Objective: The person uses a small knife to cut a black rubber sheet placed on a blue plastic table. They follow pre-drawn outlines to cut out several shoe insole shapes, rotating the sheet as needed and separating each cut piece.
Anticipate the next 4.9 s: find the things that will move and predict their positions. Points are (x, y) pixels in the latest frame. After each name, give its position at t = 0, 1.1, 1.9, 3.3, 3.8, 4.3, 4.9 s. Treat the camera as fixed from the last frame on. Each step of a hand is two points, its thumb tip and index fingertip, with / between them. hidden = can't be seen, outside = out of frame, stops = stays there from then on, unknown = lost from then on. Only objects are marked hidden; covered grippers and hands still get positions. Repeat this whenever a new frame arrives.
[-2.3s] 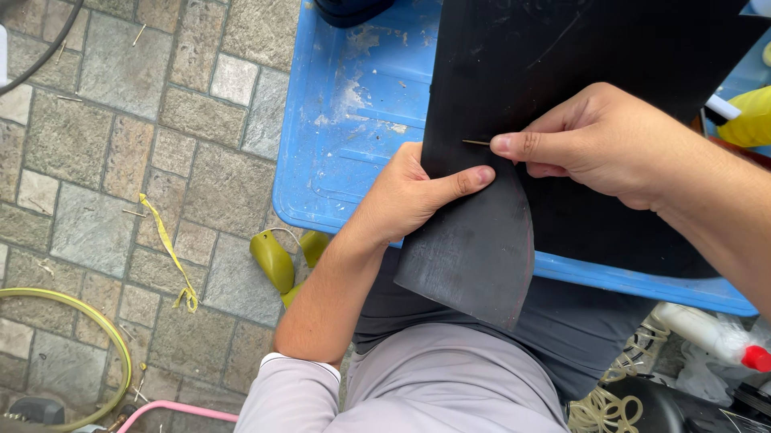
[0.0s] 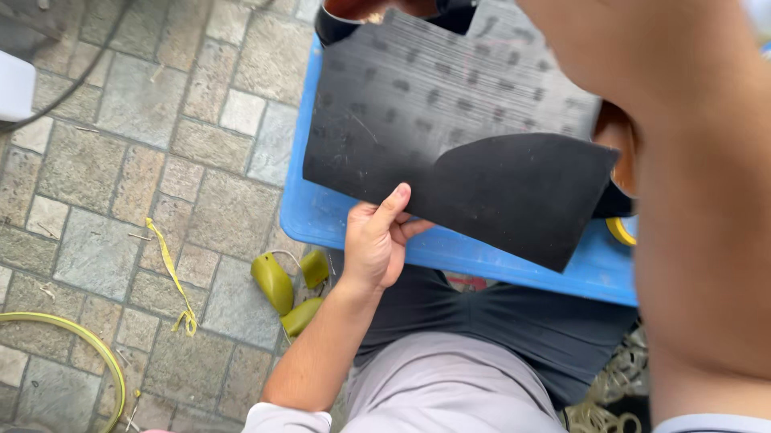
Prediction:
large black rubber sheet: (452, 126) (465, 133) (461, 140) (470, 143) (470, 143) (475, 143) (477, 146)
left hand: (400, 189)/(412, 194) (441, 207)/(450, 219) (436, 211)/(445, 227) (445, 217)/(446, 229) stops
right hand: (559, 31)/(575, 30) (480, 240)/(447, 243) (484, 240)/(454, 253) (480, 240)/(449, 250) (482, 241)/(457, 253) (479, 236)/(450, 253) (480, 238)/(459, 255)

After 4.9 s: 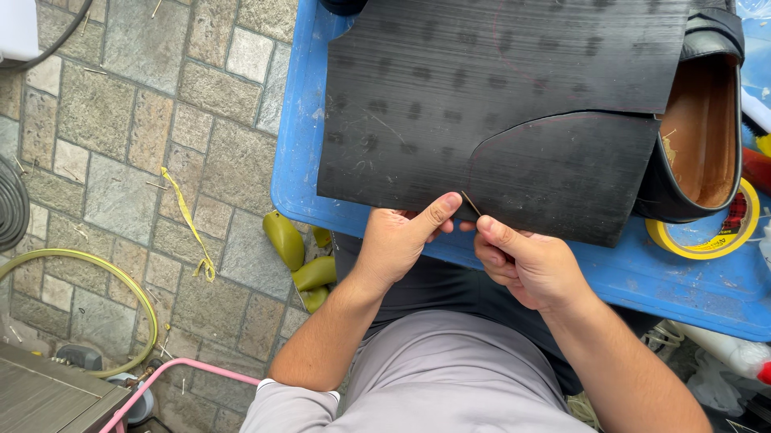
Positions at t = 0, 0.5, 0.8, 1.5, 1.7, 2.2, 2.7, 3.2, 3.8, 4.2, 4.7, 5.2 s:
large black rubber sheet: (496, 108) (499, 109) (493, 112) (488, 119) (489, 117) (492, 120) (502, 107) (487, 96) stops
red-handled scissors: (478, 214) (482, 228) (476, 233) (467, 228) (467, 223) (464, 223) (467, 218) (476, 238) (471, 232) (470, 228) (464, 242) (471, 242)
left hand: (453, 196)/(451, 202) (442, 187)/(446, 195) (437, 185)/(444, 198) (435, 192)/(435, 213) (435, 191)/(436, 211) (433, 193)/(439, 209) (431, 186)/(443, 205) (453, 198)/(454, 202) (447, 197)/(447, 201) (448, 194)/(444, 211) (437, 177)/(438, 193) (449, 189)/(454, 202)
right hand: (491, 216)/(466, 232) (499, 214)/(455, 233) (485, 229)/(447, 230) (476, 228)/(448, 237) (475, 228)/(445, 236) (473, 231)/(451, 237) (477, 230)/(441, 232) (490, 222)/(481, 247) (477, 224)/(461, 243) (476, 220)/(461, 242) (475, 227)/(458, 237) (480, 223)/(465, 234)

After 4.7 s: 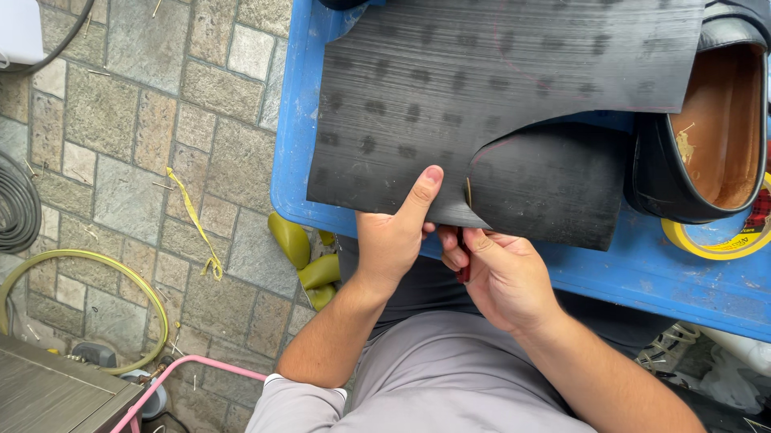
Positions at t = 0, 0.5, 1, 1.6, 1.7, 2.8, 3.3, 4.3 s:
large black rubber sheet: (482, 87) (483, 91) (485, 88) (485, 93) (487, 93) (484, 93) (483, 89) (546, 92)
red-handled scissors: (464, 238) (472, 238) (474, 237) (464, 240) (463, 240) (459, 248) (464, 217) (503, 250)
black rubber sole piece: hidden hidden hidden hidden hidden hidden (536, 178) (508, 202)
left hand: (435, 173)/(436, 188) (447, 184)/(452, 198) (442, 186)/(452, 203) (444, 187)/(455, 209) (445, 186)/(455, 210) (439, 186)/(451, 204) (421, 174)/(426, 188) (415, 167)/(423, 176)
right hand: (475, 223)/(457, 233) (480, 218)/(465, 230) (476, 218)/(463, 231) (474, 211)/(462, 224) (472, 212)/(462, 224) (460, 223)/(457, 234) (466, 220)/(456, 235) (520, 245)/(507, 227)

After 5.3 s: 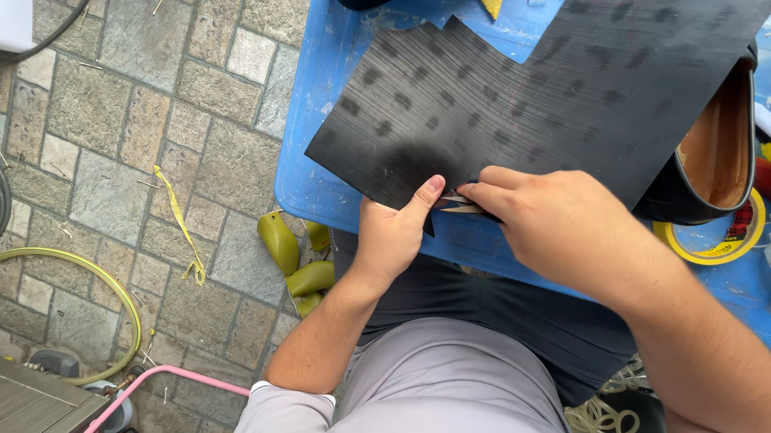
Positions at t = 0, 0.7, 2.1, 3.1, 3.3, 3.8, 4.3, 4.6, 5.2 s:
large black rubber sheet: (542, 108) (483, 97) (552, 100) (552, 100) (552, 100) (552, 100) (552, 100) (523, 106) (606, 143)
red-handled scissors: (470, 206) (659, 70) (601, 244) (554, 273) (557, 236) (562, 189) (597, 211) (619, 225) (692, 283)
black rubber sole piece: hidden (562, 164) (398, 120) (424, 114) (449, 131) (471, 145) (378, 116) (344, 93) (366, 92)
left hand: (436, 180)/(439, 177) (414, 219)/(449, 239) (357, 129)/(339, 69) (375, 130)/(372, 97) (393, 155)/(390, 120) (397, 156)/(421, 127) (329, 111)/(334, 67) (305, 81)/(299, 26) (328, 58)/(326, 30)
right hand: (507, 216)/(463, 186) (589, 129)/(589, 92) (575, 235)/(576, 257) (524, 221)/(551, 246) (525, 211)/(528, 196) (534, 183)/(524, 167) (550, 201)/(540, 194) (582, 202)/(606, 173) (694, 251)/(720, 234)

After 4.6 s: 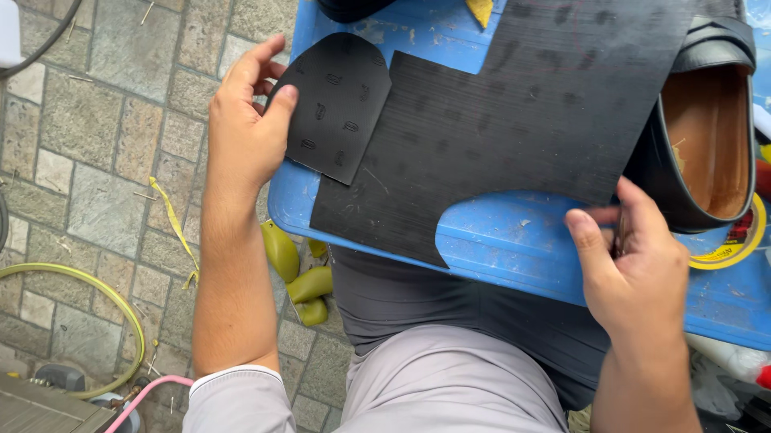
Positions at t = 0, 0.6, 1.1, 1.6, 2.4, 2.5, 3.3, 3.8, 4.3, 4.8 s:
large black rubber sheet: (518, 120) (605, 163) (684, 220) (699, 223) outside outside (481, 128) (447, 125) stops
red-handled scissors: (620, 235) (697, 298) (705, 355) (691, 349) outside outside (584, 242) (572, 221) (505, 256) (502, 244)
black rubber sole piece: (334, 108) (355, 105) (369, 95) (324, 130) stops
left hand: (294, 95)/(284, 39) (316, 71)/(313, 42) (341, 87)/(340, 52) (537, 363)/(554, 303) (603, 332)/(619, 294) (589, 337)/(607, 295) (464, 251)/(470, 209) (472, 195)/(480, 195) (469, 202)/(482, 205) (476, 210)/(479, 218)
right hand: (581, 212)/(606, 180) (699, 266)/(725, 246) (713, 327)/(719, 320) (659, 328)/(680, 331) outside outside (564, 218)/(569, 242) (542, 197)/(536, 225) (518, 250)/(485, 222) (518, 235)/(491, 223)

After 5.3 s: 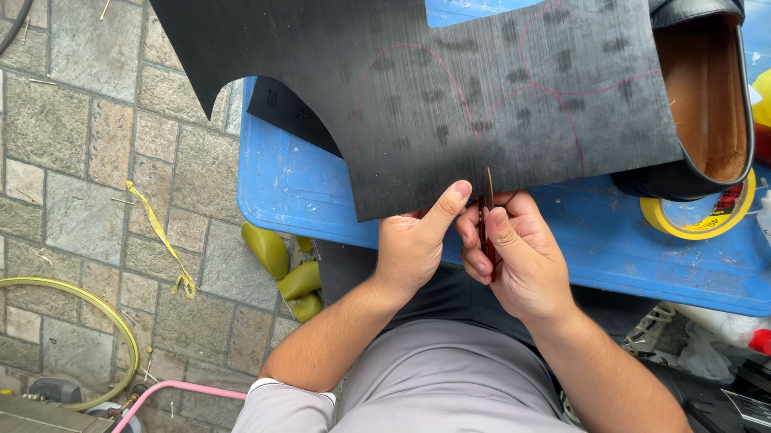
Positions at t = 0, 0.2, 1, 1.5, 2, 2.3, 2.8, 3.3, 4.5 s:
red-handled scissors: (487, 216) (487, 216) (490, 208) (492, 204) (494, 200) (493, 194) stops
left hand: (460, 188)/(465, 197) (457, 191)/(464, 214) (461, 190)/(468, 202) (462, 191)/(469, 198) (463, 190)/(473, 206) (463, 188)/(477, 210) (462, 188)/(473, 204) (460, 185)/(472, 202) (463, 176)/(469, 184)
right hand: (502, 208)/(475, 200) (501, 209)/(478, 203) (501, 205)/(482, 206) (503, 205)/(490, 202) (505, 194)/(488, 208) (503, 190)/(491, 205) (503, 190)/(490, 201) (503, 177)/(488, 216) (499, 172)/(506, 221)

